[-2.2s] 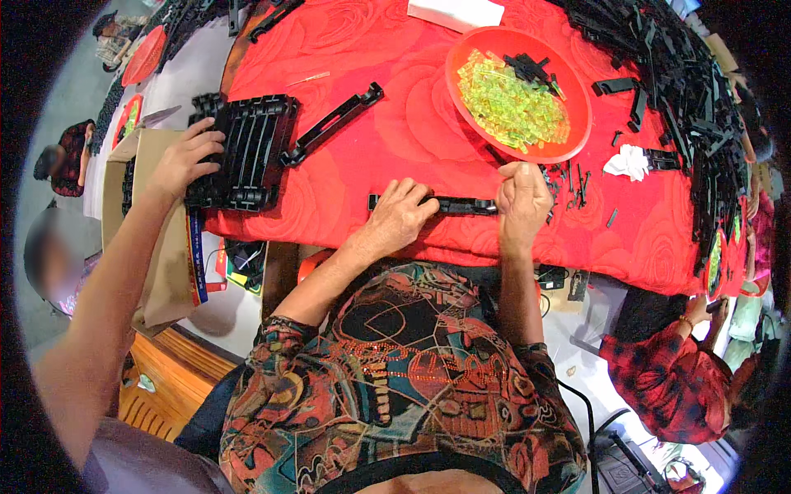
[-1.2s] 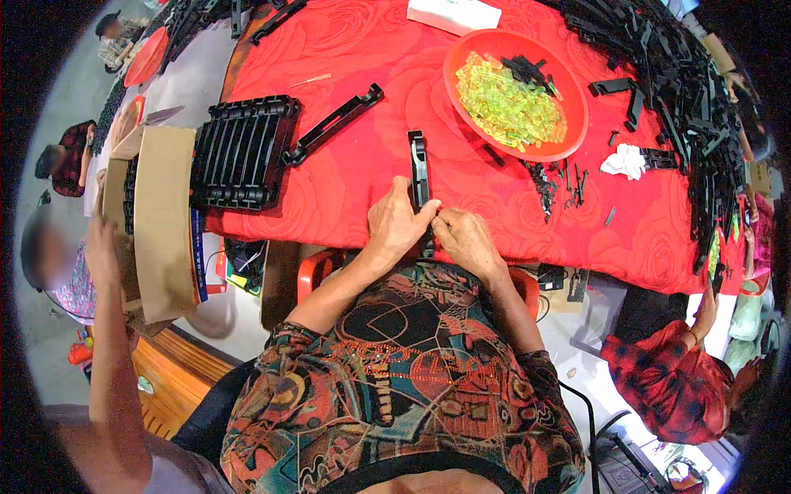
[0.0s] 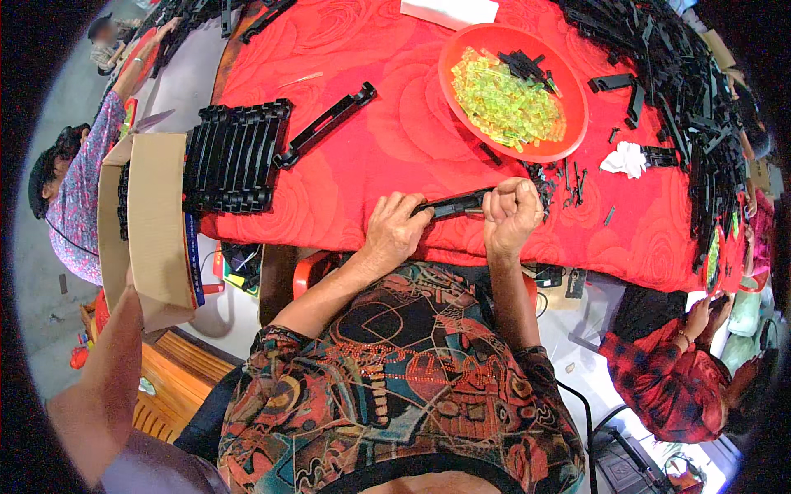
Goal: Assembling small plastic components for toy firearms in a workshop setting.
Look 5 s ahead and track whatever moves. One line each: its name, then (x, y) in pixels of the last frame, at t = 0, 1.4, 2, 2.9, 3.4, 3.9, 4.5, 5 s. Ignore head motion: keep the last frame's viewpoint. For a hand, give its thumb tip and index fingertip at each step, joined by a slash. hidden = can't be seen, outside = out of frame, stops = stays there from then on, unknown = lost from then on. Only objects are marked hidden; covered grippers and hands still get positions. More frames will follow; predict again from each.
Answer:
long black plastic frame: (447, 206) (448, 207) (444, 206) (319, 163) (289, 176) (259, 193) (250, 161) (250, 161)
long black plastic frame: (326, 125) (326, 125) (326, 125) (326, 125) (326, 125) (326, 125) (323, 117) (355, 130)
left hand: (422, 221)/(429, 210) (425, 222)/(441, 209) (424, 222)/(438, 207) (313, 194)/(306, 188) (276, 203)/(270, 199) (252, 224)/(244, 220) (298, 150)/(290, 126) (333, 149)/(327, 133)
right hand: (526, 181)/(505, 189) (521, 173)/(491, 179) (505, 160)/(479, 171) (522, 167)/(503, 176) (519, 169)/(500, 179) (514, 168)/(498, 179) (513, 173)/(497, 183) (511, 175)/(496, 186)

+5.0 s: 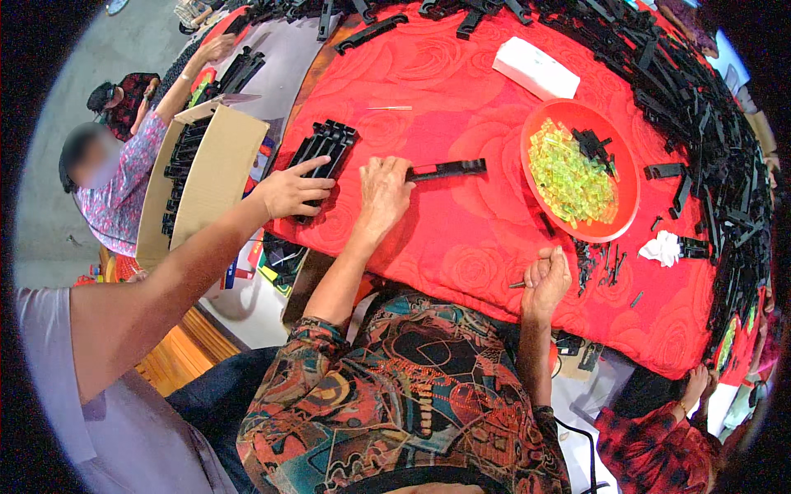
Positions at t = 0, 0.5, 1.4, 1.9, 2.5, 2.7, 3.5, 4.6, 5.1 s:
long black plastic frame: (430, 172) (469, 226) (503, 250) (504, 250) (503, 251) (505, 250) (504, 246) stops
thin metal hand tool: (518, 285) (521, 285) hidden hidden hidden hidden (531, 263) (524, 258) hidden
small yellow-green translucent insert: hidden hidden hidden hidden hidden (599, 212) (506, 243) stops
left hand: (407, 184)/(405, 168) (439, 230)/(443, 209) (479, 253)/(491, 230) (480, 254)/(491, 230) (478, 254)/(492, 231) (480, 251)/(491, 230) (486, 252)/(490, 235) stops
right hand: (561, 247)/(545, 254) (565, 249)/(549, 256) (615, 271)/(606, 272) (609, 197)/(613, 196) (595, 193)/(599, 189) (591, 202)/(597, 201) (519, 246)/(525, 249) (514, 241)/(517, 248) (507, 253)/(515, 246)

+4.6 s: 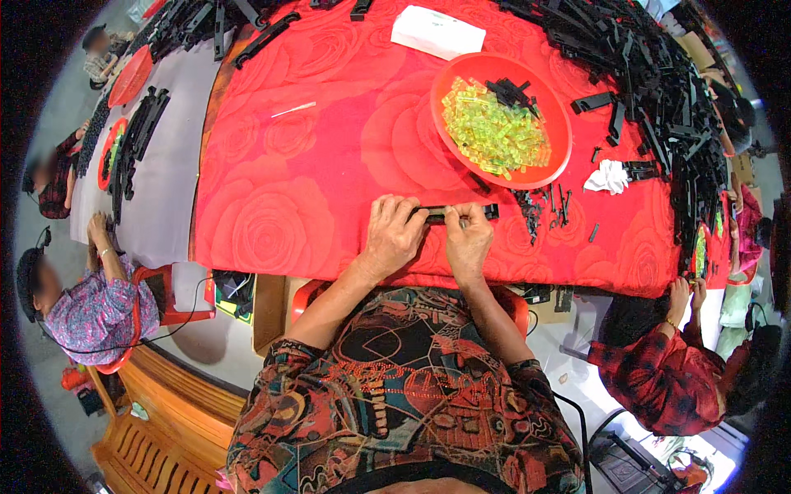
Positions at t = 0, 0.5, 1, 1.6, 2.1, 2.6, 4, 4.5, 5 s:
left hand: (420, 225)/(424, 211) (421, 224)/(425, 211) (418, 226)/(426, 212) (418, 225)/(429, 210) (421, 224)/(429, 210) (420, 224)/(426, 214) (402, 191)/(393, 195) stops
right hand: (449, 208)/(455, 214) (445, 221)/(452, 212) (448, 230)/(446, 212) (447, 229)/(444, 209) (452, 225)/(446, 210) (448, 227)/(442, 211) (537, 107)/(536, 98) (538, 105)/(538, 100) (546, 106)/(551, 101)

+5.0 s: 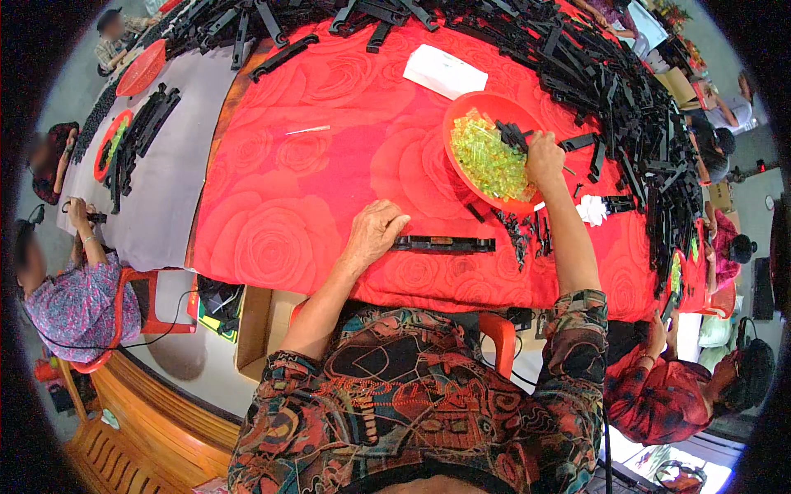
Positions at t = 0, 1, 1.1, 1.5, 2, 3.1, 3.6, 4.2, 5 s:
thin metal hand tool: hidden hidden hidden (481, 291) (477, 291) (447, 237) (447, 238) hidden hidden
small flat black plastic strip: hidden (517, 172) (506, 185) (445, 282) (444, 280) (449, 211) (443, 208) (426, 211) (439, 239)
left hand: (405, 219)/(397, 219) (392, 209)/(391, 206) (390, 207)/(389, 204) (431, 271)/(430, 288) (428, 278)/(422, 283) (421, 254)/(428, 242) (421, 252)/(428, 241) (420, 253)/(427, 242) (404, 252)/(412, 232)
right hand: (535, 145)/(540, 141) (531, 168)/(530, 166) (519, 181)/(518, 177) (457, 283)/(456, 274) (451, 283)/(455, 283) (469, 212)/(469, 217) (457, 211)/(460, 219) (441, 212)/(443, 218) (454, 238)/(457, 246)

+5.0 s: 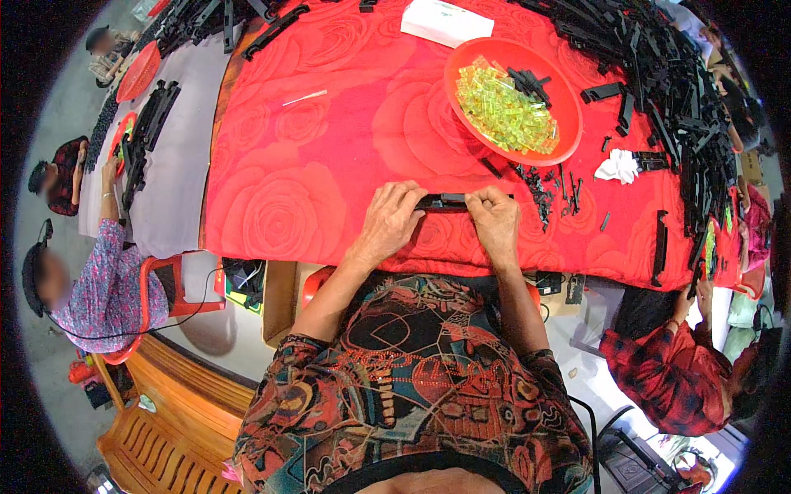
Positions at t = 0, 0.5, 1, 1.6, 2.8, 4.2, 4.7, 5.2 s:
left hand: (417, 213)/(422, 192) (418, 212)/(419, 196) (420, 212)/(430, 201) (423, 213)/(439, 202) (423, 215)/(438, 205) (430, 211)/(448, 204) (439, 215)/(452, 200) (456, 206)/(451, 195)

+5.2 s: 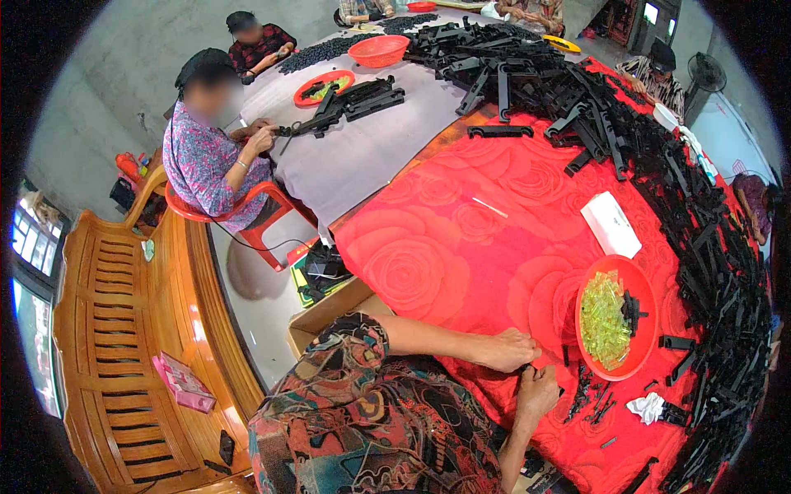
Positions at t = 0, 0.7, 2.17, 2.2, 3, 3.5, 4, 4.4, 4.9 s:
left hand: (523, 364)/(525, 354) (503, 376)/(524, 368) (500, 374)/(525, 362) (500, 374)/(525, 362) (500, 368)/(519, 364) (503, 364)/(524, 364) stops
right hand: (530, 368)/(538, 379) (530, 366)/(537, 378) (529, 365)/(536, 372) (529, 365)/(536, 372) (532, 367)/(536, 376) (581, 383)/(571, 390) (593, 395)/(578, 390) (582, 376)/(566, 376) (580, 374)/(563, 375)

